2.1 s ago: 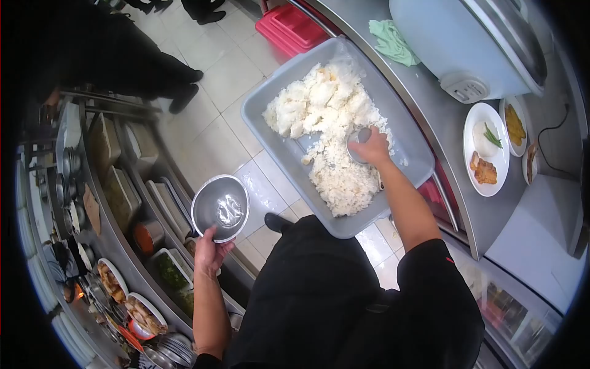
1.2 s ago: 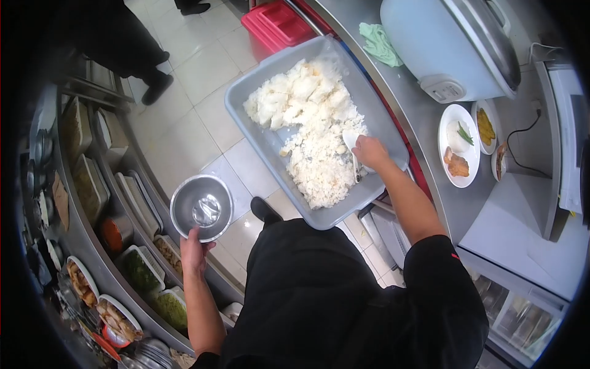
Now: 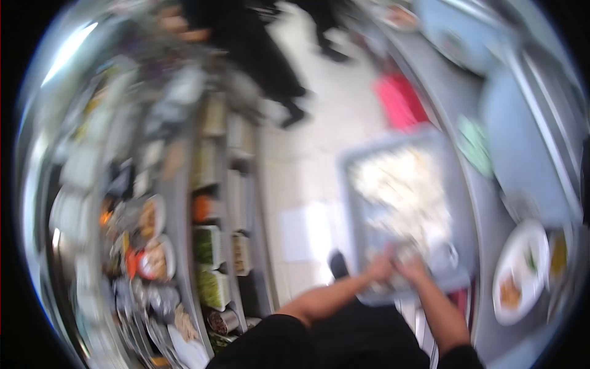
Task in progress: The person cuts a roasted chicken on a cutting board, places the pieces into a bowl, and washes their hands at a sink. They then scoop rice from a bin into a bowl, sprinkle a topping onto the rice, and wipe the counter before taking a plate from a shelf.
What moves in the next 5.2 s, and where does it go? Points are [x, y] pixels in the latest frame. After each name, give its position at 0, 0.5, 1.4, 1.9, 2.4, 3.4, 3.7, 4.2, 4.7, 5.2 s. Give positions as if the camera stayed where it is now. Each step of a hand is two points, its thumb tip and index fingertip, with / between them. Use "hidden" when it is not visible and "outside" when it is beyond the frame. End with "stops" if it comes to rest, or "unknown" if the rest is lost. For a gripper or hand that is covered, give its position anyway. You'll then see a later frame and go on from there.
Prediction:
steel mixing bowl: [402, 254] [391, 239] [387, 242] [386, 253] [391, 236] [386, 260] [368, 249] [359, 241] [359, 245] [366, 228]
left hand: [393, 264]/[390, 241] [382, 251]/[373, 232] [385, 252]/[379, 228] [377, 256]/[367, 242] [388, 235]/[377, 232] [363, 268]/[366, 253] [346, 261]/[350, 244] [338, 256]/[342, 239] [339, 260]/[340, 244] [349, 248]/[350, 231]
right hand: [390, 263]/[402, 245] [396, 258]/[409, 245] [409, 226]/[418, 224] [396, 225]/[413, 214] [399, 209]/[408, 212] [408, 215]/[409, 216] [386, 240]/[391, 227] [395, 247]/[403, 224] [397, 275]/[397, 257] [406, 271]/[404, 263]

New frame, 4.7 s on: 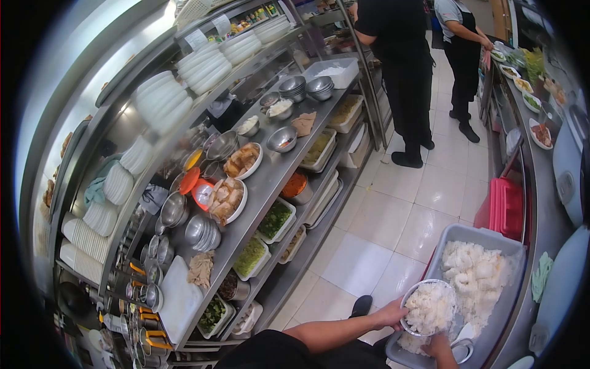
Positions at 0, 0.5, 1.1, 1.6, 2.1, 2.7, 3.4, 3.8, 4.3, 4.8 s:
steel mixing bowl: [429, 308] [441, 298] [463, 313] [468, 310] [448, 308] [418, 289] [197, 170] [186, 177] stops
left hand: [408, 312]/[413, 299] [421, 306]/[427, 293] [443, 317]/[444, 309] [450, 316]/[456, 303] [425, 317]/[438, 304] [398, 297]/[409, 286] [189, 186]/[191, 182] [176, 185]/[180, 186] stops
right hand: [421, 348]/[430, 334] [430, 349]/[433, 342] [438, 330]/[462, 311] [462, 334]/[494, 319] [444, 322]/[482, 309] [400, 338]/[430, 322] [447, 321]/[454, 321] [411, 257]/[412, 255] [396, 245]/[398, 244] [392, 256]/[395, 257]

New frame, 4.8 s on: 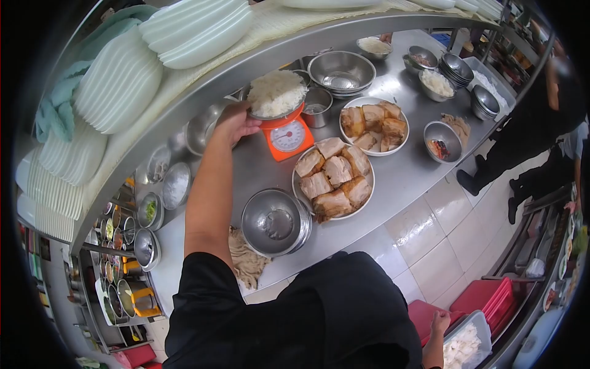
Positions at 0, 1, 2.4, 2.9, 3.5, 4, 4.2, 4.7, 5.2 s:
steel mixing bowl: [276, 96] [467, 242] [515, 302] [526, 297] [548, 225] [557, 134] [558, 105] [540, 67] [538, 65]
left hand: [249, 102]/[254, 109] [451, 238]/[456, 226] [514, 294]/[513, 288] [535, 281]/[532, 276] [556, 145]/[553, 142] [558, 73]/[556, 69] [547, 63]/[544, 58] [534, 47]/[531, 46] [532, 46]/[529, 45]
right hand: [438, 312]/[439, 314] [476, 286]/[493, 269] [507, 316]/[504, 316] [522, 308]/[521, 308] [550, 234]/[549, 236] [563, 141]/[562, 142] [563, 112]/[562, 112] [545, 67]/[544, 68] [540, 62]/[540, 64]

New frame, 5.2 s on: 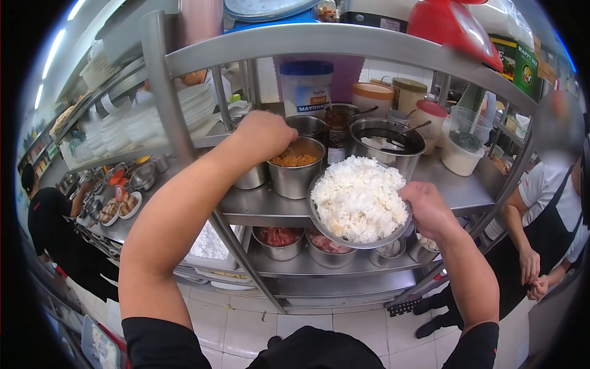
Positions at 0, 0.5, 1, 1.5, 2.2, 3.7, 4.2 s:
metal spoon: [285, 154] [295, 149] [306, 144] [319, 138] hidden [296, 149] [291, 152]
left hand: [278, 141]/[281, 141] [277, 151]/[277, 149] [286, 154]/[285, 153] [299, 134]/[296, 134] [284, 157]/[285, 154] [278, 143]/[281, 136] [278, 143]/[274, 142]

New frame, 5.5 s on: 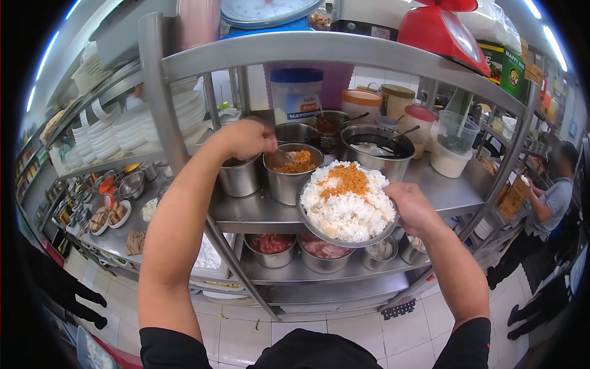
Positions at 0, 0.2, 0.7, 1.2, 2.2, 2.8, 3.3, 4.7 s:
steel mixing bowl: [348, 204] [347, 205] [351, 203] [353, 263] [123, 269] [111, 246] [119, 234] [118, 232]
metal spoon: [285, 157] [306, 147] [292, 157] hidden hidden hidden hidden hidden
left hand: [274, 148]/[270, 145] [280, 140]/[275, 139] [276, 151]/[278, 145] [224, 293]/[228, 279] [114, 279]/[118, 277] [105, 256]/[108, 255] [110, 240]/[112, 242] [110, 238]/[112, 239]
right hand: [384, 189]/[376, 195] [383, 189]/[376, 195] [386, 192]/[381, 199] [364, 252]/[351, 254] [138, 247]/[145, 246] [143, 243]/[161, 236] [148, 241]/[161, 238] [122, 246]/[128, 238]

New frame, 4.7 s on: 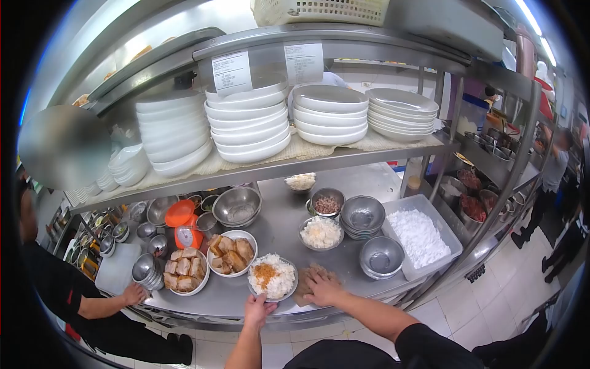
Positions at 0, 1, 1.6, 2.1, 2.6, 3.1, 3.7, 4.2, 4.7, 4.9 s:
steel mixing bowl: [273, 279] [282, 264] stops
brown cloth: [315, 282] [327, 278] [330, 280] [338, 276] [333, 272] [338, 260] stops
left hand: [264, 294]/[264, 294] [278, 286]/[279, 291] [323, 300]/[314, 290] [334, 302]/[329, 292] [322, 288]/[313, 278] [245, 192]/[231, 166] [233, 183]/[228, 163] stops
right hand: [307, 295]/[309, 279] [326, 292]/[328, 281] [338, 292]/[330, 279] [341, 302]/[334, 282] [332, 293]/[329, 272] [305, 285]/[306, 269] [304, 277]/[305, 271] [310, 271]/[307, 269] [308, 268]/[304, 260] [308, 284]/[298, 271]

